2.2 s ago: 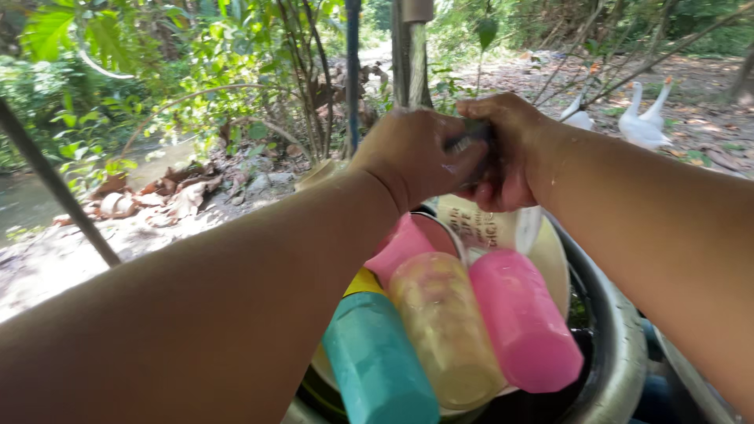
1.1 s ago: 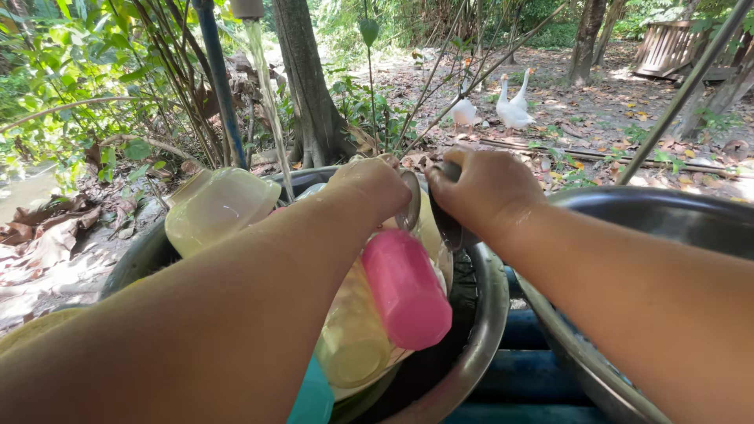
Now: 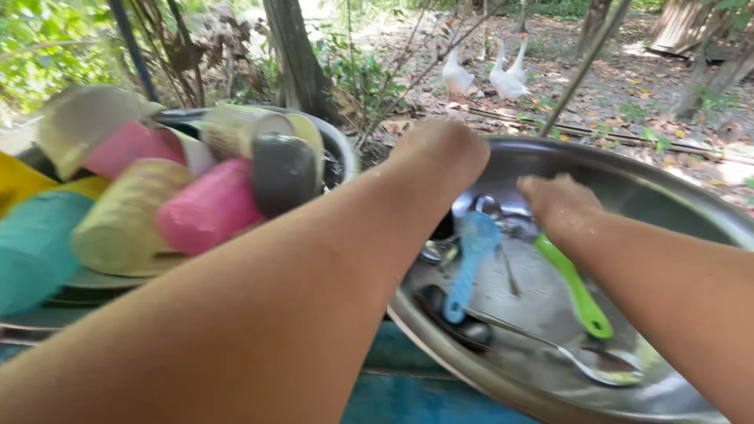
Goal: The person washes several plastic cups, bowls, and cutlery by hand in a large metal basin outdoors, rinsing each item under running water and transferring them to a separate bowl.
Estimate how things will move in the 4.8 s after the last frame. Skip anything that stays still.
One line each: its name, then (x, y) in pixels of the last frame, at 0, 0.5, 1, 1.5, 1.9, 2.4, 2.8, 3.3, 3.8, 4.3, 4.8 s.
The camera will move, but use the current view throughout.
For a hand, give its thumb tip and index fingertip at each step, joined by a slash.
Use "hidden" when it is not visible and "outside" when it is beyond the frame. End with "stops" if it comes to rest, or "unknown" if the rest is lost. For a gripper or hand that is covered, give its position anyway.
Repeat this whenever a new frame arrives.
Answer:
bunch of metal and plastic spoons: (495, 245) (515, 224) (501, 209) (503, 234) (517, 239) (529, 246) (517, 247) (529, 195) (376, 126) (322, 117) (337, 137)
small black square dish: (443, 226) (443, 226) (443, 226) (443, 226) (443, 226) (453, 223) (460, 220) (424, 148) (239, 123) hidden hidden
left hand: (469, 148)/(457, 128) (502, 248)/(445, 215) (500, 238)/(465, 212) (505, 230)/(496, 235) (523, 244)/(487, 234) (451, 224)/(424, 207) (445, 221)/(419, 203) (393, 137)/(362, 117) (194, 75)/(139, 56) (216, 99)/(197, 72) (241, 119)/(241, 119)
right hand: (521, 188)/(535, 187) (523, 212)/(536, 241) (491, 201)/(480, 215) (492, 218)/(481, 235) (491, 225)/(484, 251) (507, 248)/(500, 251) (490, 244)/(489, 246) (499, 194)/(493, 195) (362, 136)/(362, 142) (335, 127)/(340, 130) (353, 157)/(366, 149)

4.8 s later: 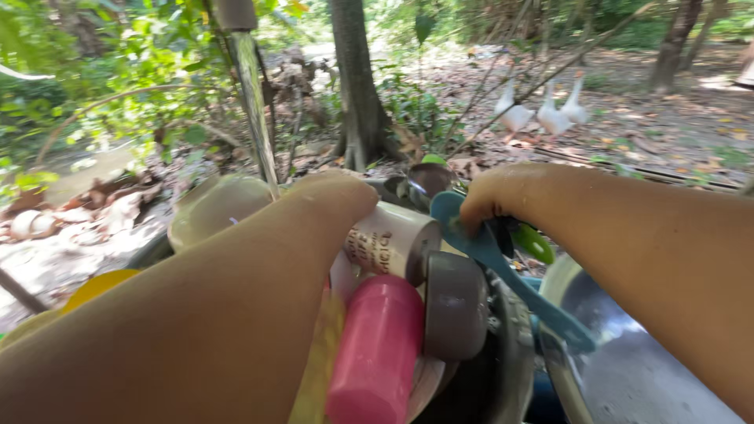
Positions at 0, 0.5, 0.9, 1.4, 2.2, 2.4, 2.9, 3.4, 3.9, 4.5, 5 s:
bunch of metal and plastic spoons: (477, 230) (446, 227) (444, 225) stops
stack of dark sauce dishes: hidden hidden hidden hidden outside outside outside (545, 213) (474, 216) (475, 225) (475, 233)
left hand: (364, 200)/(356, 196) (368, 200)/(350, 197) (387, 186)/(357, 184) (494, 151)/(472, 130) (729, 421)/(692, 408) (717, 422)/(680, 409) (627, 246)/(598, 242) (443, 156)/(430, 158) (449, 179)/(446, 176) (561, 179)/(558, 171) (637, 391)/(627, 396)
right hand: (473, 240)/(485, 230) (422, 225)/(420, 208) (414, 206)/(407, 205) (494, 168)/(488, 184) outside outside (724, 272)/(674, 289) (551, 179)/(552, 156) (463, 228)/(486, 203) (598, 242)/(590, 239) (647, 384)/(663, 417)

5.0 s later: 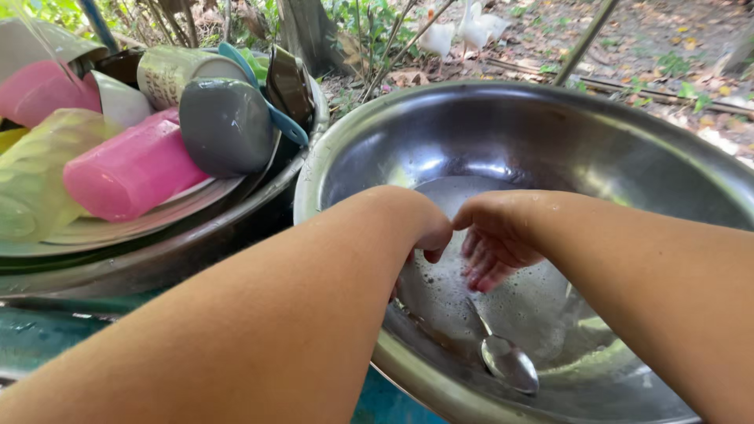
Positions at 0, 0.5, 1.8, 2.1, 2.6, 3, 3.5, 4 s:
long metal spoon: (492, 342) (437, 274) (181, 35) (196, 33) (217, 29) hidden hidden hidden
left hand: (445, 235)/(442, 242) (439, 223)/(435, 234) (224, 15)/(234, 30) (279, 61)/(287, 68) (277, 58)/(279, 68) (246, 16)/(250, 29) (104, 15)/(113, 14) (97, 45)/(111, 58)
right hand: (454, 230)/(468, 257) (438, 169)/(412, 198) (306, 36)/(302, 44) (320, 77)/(329, 94) (334, 89)/(327, 84) (352, 89)/(333, 72) (246, 25)/(244, 46) (227, 139)/(229, 129)

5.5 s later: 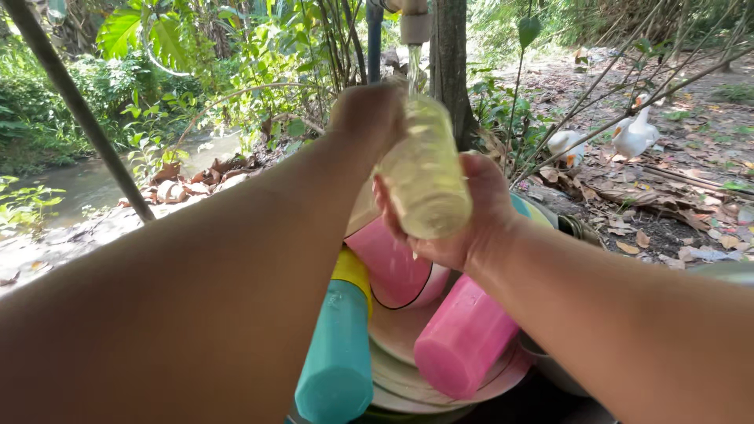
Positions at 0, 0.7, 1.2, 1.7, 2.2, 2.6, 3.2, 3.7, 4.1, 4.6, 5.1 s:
translucent yellow plastic cup: (422, 167) (425, 146) (433, 154) (426, 142) (388, 156) (402, 128) (386, 132) (382, 163) (391, 132) (452, 193) outside
left hand: (410, 110)/(406, 98) (428, 84)/(414, 101) (415, 82)/(409, 82) (448, 86)/(456, 127) (376, 139)/(393, 131) (402, 55)/(401, 44) outside (409, 9)/outside (391, 32)/(398, 16) (385, 102)/(388, 113) (621, 264)/(665, 268)
right hand: (449, 153)/(386, 152) (462, 131)/(392, 144) (459, 130)/(404, 152) (459, 133)/(430, 155) (406, 155)/(400, 151) (398, 135)/(392, 129) (362, 139)/(400, 101) (365, 168)/(387, 135) (374, 145)/(392, 98) (432, 209)/(460, 129) outside

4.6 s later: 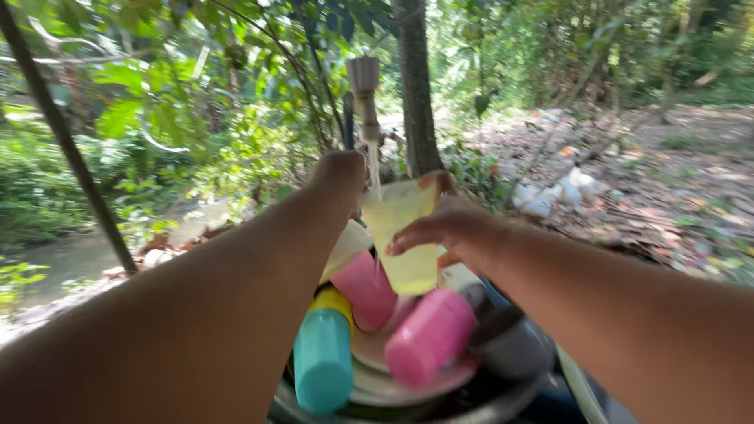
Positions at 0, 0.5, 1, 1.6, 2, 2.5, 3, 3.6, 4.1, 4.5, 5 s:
translucent yellow plastic cup: (403, 238) (670, 336) outside (482, 270) (372, 195) (376, 200) (373, 194) (391, 238) (474, 224) (747, 297) outside
left hand: (360, 168)/(364, 175) (552, 284)/(584, 285) (617, 278)/(642, 292) (361, 216)/(353, 209) (355, 79)/(319, 42) (382, 94)/(382, 87) (377, 75)/(338, 44) (367, 196)/(373, 199) (454, 186)/(477, 196) (693, 250)/(741, 288) (682, 262)/(714, 293)
right hand: (395, 250)/(415, 189) (689, 393)/(616, 235) outside/(722, 256) (455, 268)/(467, 192) (367, 204)/(400, 147) (361, 205)/(391, 158) (360, 200)/(376, 160) (380, 245)/(385, 197) (479, 223)/(460, 195) outside/(652, 272) (737, 313)/(677, 334)

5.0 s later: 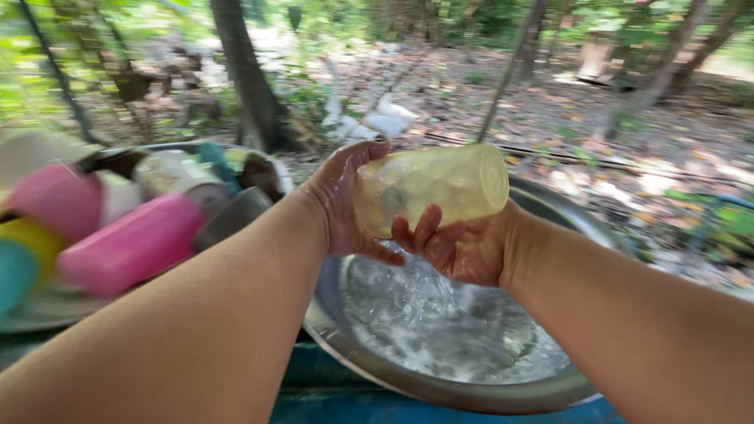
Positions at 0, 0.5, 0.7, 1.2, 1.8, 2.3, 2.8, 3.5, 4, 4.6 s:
translucent yellow plastic cup: (431, 188) (149, 130) (131, 168) (103, 229) hidden hidden hidden hidden hidden hidden
large steel basin: (471, 294) (471, 294) (471, 294) (471, 294) (532, 260) (572, 258) (566, 252) (518, 266) (509, 188) (533, 71)
left hand: (384, 145)/(417, 170) (207, 142)/(125, 91) (183, 188)/(102, 131) (376, 182)/(360, 157) (462, 263)/(429, 244) (465, 237)/(436, 216) (481, 247)/(443, 223) (354, 242)/(354, 203) (293, 161)/(270, 141) (296, 133)/(261, 108)
right hand: (431, 184)/(393, 208) (369, 205)/(343, 228) (370, 216)/(351, 239) (467, 226)/(472, 233) (592, 225)/(588, 213) (603, 226)/(587, 215) (614, 221)/(598, 216) (614, 213)/(601, 225) (623, 154)/(617, 152) (636, 129)/(632, 124)

